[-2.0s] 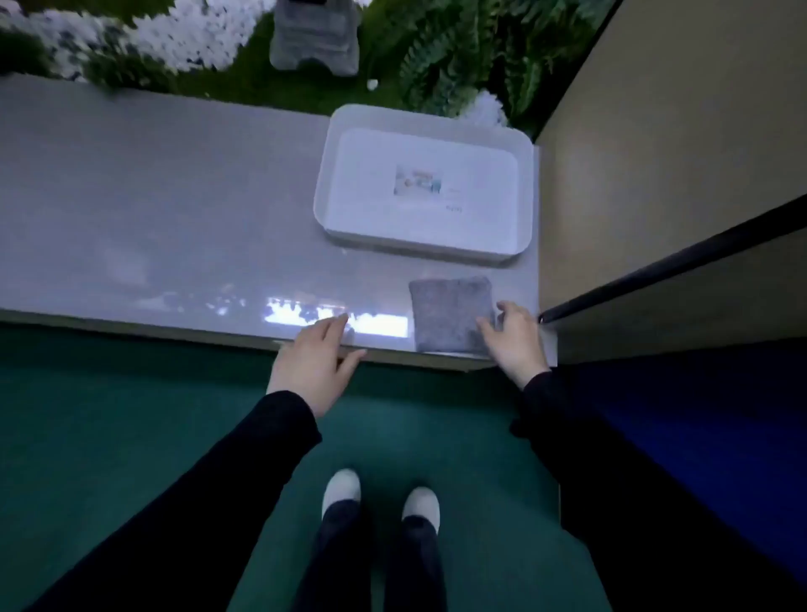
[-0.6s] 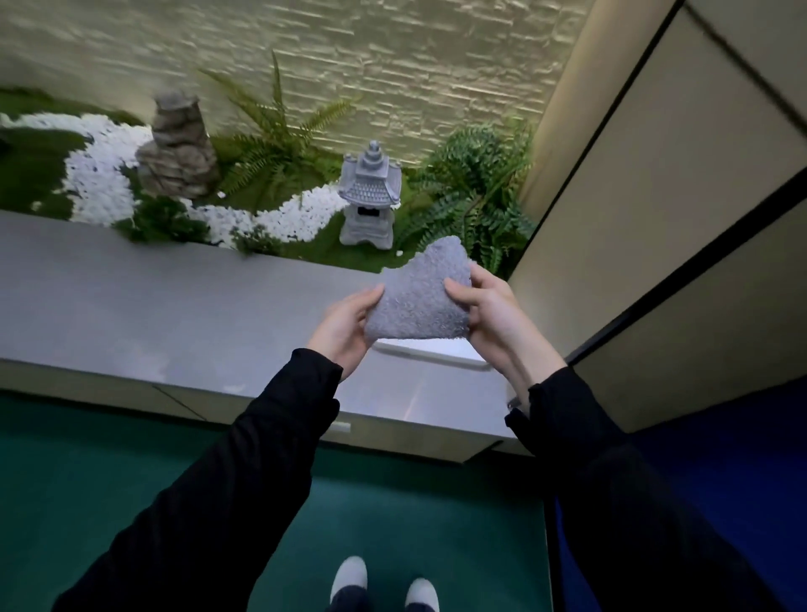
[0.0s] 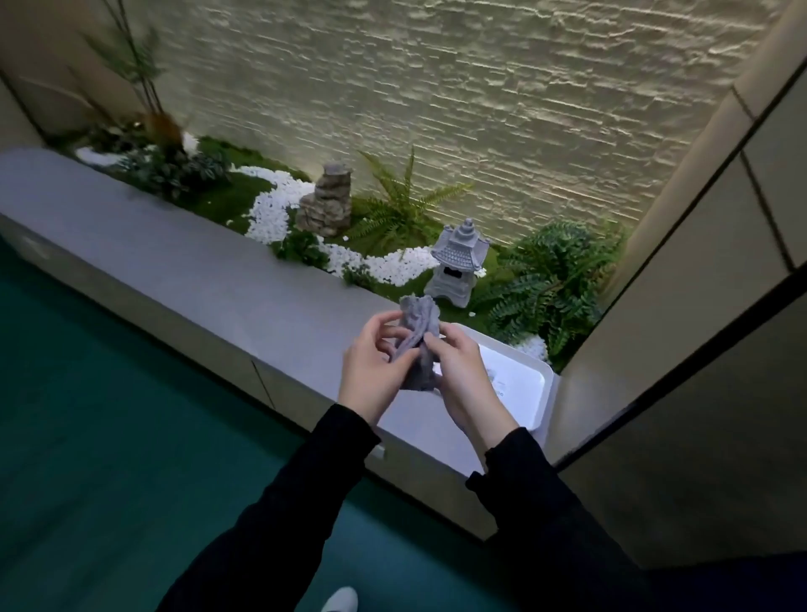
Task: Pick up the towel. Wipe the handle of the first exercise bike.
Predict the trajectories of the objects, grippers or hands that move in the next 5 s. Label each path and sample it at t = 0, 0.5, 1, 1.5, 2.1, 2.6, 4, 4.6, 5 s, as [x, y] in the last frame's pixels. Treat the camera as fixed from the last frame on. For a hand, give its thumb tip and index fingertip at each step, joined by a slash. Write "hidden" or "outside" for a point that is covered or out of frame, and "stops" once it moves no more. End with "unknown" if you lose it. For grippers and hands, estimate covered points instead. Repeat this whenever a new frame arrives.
gray towel: [419, 341] [337, 452] outside hidden hidden hidden hidden hidden hidden
left hand: [420, 348]/[410, 318] [301, 428]/[315, 432] outside unknown
right hand: [421, 336]/[413, 328] [339, 437]/[324, 435] outside unknown

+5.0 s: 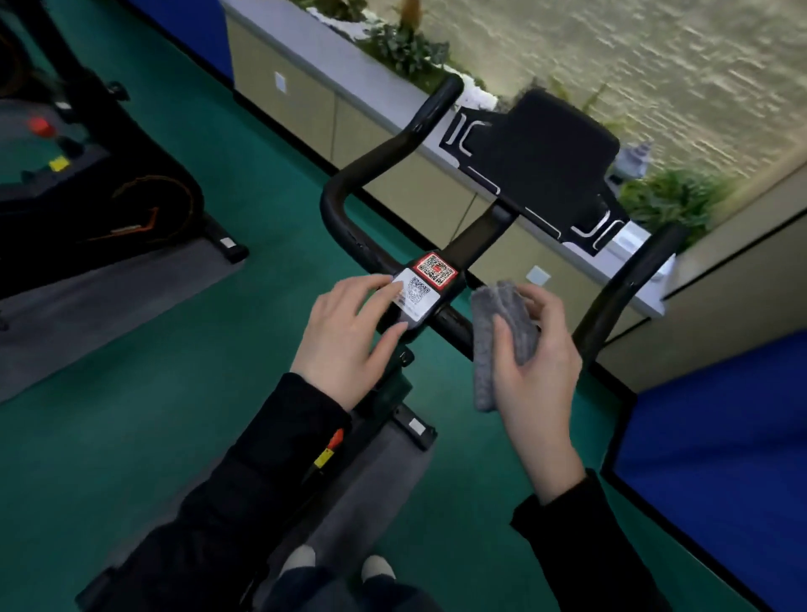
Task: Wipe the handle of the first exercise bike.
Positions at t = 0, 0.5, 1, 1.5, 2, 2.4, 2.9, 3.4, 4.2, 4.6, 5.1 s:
gray towel: [499, 338] [456, 322] [464, 329] [485, 342] [448, 331] [465, 316] [482, 339] [497, 356] [568, 417] [453, 397] [447, 386]
left hand: [400, 321]/[392, 286] [406, 323]/[407, 289] [406, 323]/[407, 289] [405, 318]/[405, 288] [403, 320]/[405, 288] [402, 319]/[406, 286] [401, 328]/[408, 289] [401, 328]/[408, 288] [454, 340]/[457, 308] [450, 315]/[453, 306] [436, 308]/[449, 302]
right hand: [499, 322]/[511, 290] [450, 315]/[459, 300] [465, 312]/[471, 299] [489, 324]/[493, 311] [452, 323]/[458, 307] [470, 294]/[476, 278] [468, 333]/[491, 316] [495, 354]/[505, 321] [563, 409]/[601, 409] [458, 380]/[472, 374] [458, 370]/[460, 363]

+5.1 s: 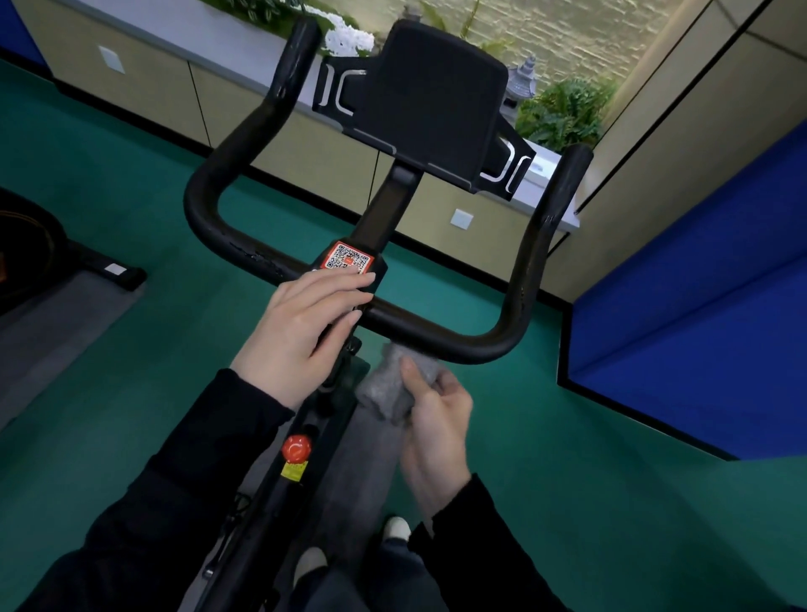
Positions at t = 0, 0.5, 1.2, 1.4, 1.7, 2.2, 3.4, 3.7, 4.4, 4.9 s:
gray towel: [396, 382] [439, 400] [472, 402] [523, 354] [466, 318] [424, 302] [509, 356] [508, 365] [534, 346] [541, 318]
left hand: [358, 310]/[372, 296] [406, 330]/[401, 306] [410, 329]/[405, 307] [408, 332]/[404, 308] [407, 338]/[396, 307] [409, 338]/[388, 311] [472, 348]/[457, 333] [472, 348]/[457, 334] [476, 349]/[460, 335] [480, 350]/[459, 335]
right hand: [402, 362]/[404, 353] [444, 370]/[447, 378] [473, 376]/[480, 383] [508, 352]/[528, 334] [472, 315]/[458, 308] [396, 296]/[393, 296] [513, 362]/[524, 343] [511, 360]/[530, 349] [549, 333]/[548, 333] [557, 298]/[557, 290]

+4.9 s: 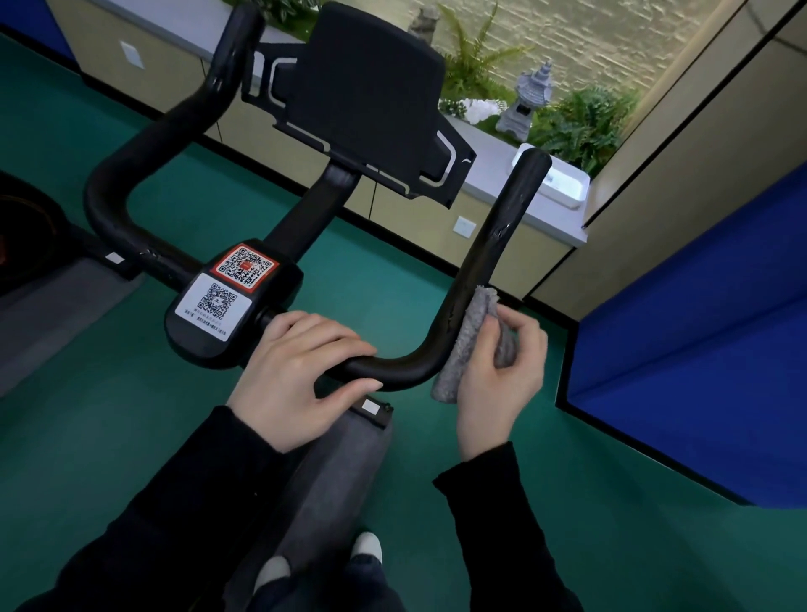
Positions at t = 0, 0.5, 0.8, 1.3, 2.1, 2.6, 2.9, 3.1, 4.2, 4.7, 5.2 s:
gray towel: [473, 343] [469, 347] [457, 336] [444, 316] [437, 303] [479, 327] [476, 338] [464, 367] [476, 345] [488, 327] [497, 315]
left hand: [384, 377]/[372, 356] [385, 374]/[374, 355] [385, 378]/[373, 356] [382, 377]/[371, 357] [380, 377]/[370, 357] [382, 376]/[371, 356] [384, 377]/[372, 356] [384, 376]/[372, 356] [450, 358]/[417, 336] [452, 353]/[425, 331] [456, 349]/[430, 327]
right hand: [493, 321]/[492, 312] [472, 330]/[479, 314] [447, 316]/[439, 300] [419, 305]/[411, 302] [432, 286]/[425, 281] [491, 319]/[495, 311] [488, 328]/[497, 317] [462, 367]/[488, 338] [477, 330]/[486, 318] [484, 310]/[493, 294] [487, 296]/[499, 286]

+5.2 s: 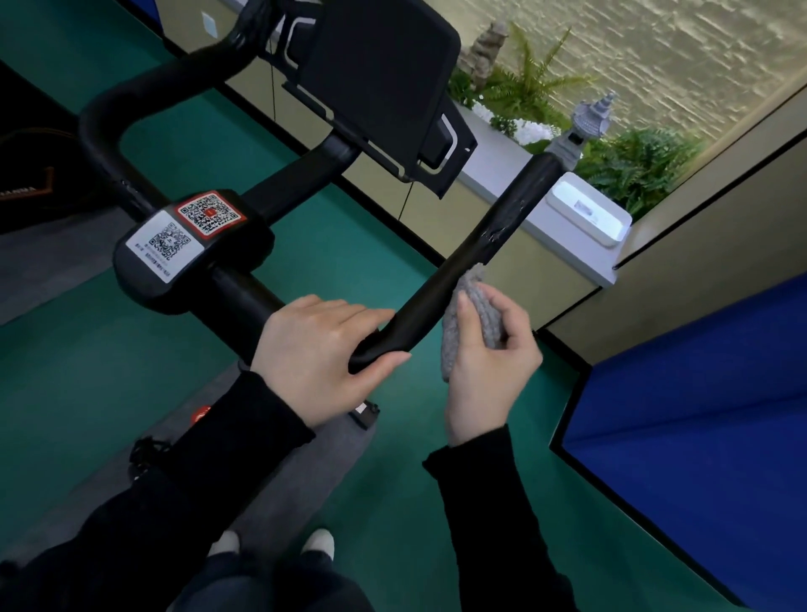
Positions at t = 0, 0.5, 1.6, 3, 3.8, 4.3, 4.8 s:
gray towel: [468, 321] [463, 300] [411, 274] [495, 269] [463, 303] [449, 336] [462, 291]
left hand: [409, 344]/[393, 319] [408, 343]/[392, 320] [407, 353]/[381, 336] [444, 304]/[435, 276] [445, 311]/[438, 277] [446, 307]/[438, 275] [461, 294]/[442, 270]
right hand: [462, 298]/[475, 288] [448, 294]/[448, 283] [397, 292]/[394, 290] [496, 266]/[504, 254] [465, 296]/[460, 277] [449, 310]/[442, 287] [470, 278]/[470, 258]

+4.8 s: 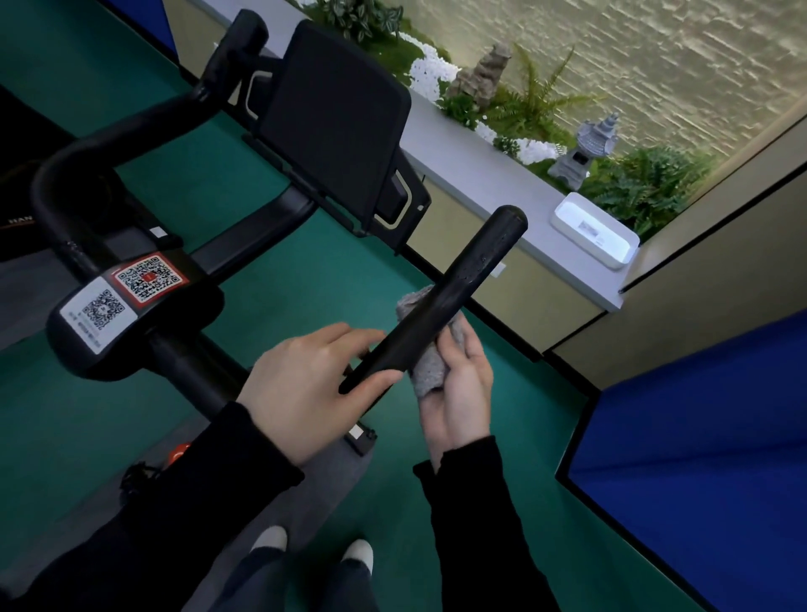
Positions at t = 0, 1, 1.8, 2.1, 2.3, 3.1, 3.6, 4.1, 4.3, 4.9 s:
gray towel: [427, 344] [469, 319] [464, 273] [432, 277] [436, 263] [468, 228] [483, 258] [518, 255] [497, 291] [488, 307]
left hand: [404, 368]/[396, 330] [422, 345]/[414, 309] [423, 342]/[414, 304] [424, 341]/[413, 302] [426, 341]/[414, 301] [427, 339]/[413, 303] [458, 314]/[440, 273] [449, 314]/[442, 274] stops
right hand: [435, 332]/[437, 308] [460, 308]/[470, 292] [446, 265]/[450, 251] [420, 280]/[406, 270] [422, 275]/[407, 264] [466, 228]/[444, 226] [489, 251]/[478, 239] [508, 255]/[523, 231] [504, 282]/[523, 263] [484, 290]/[483, 271]

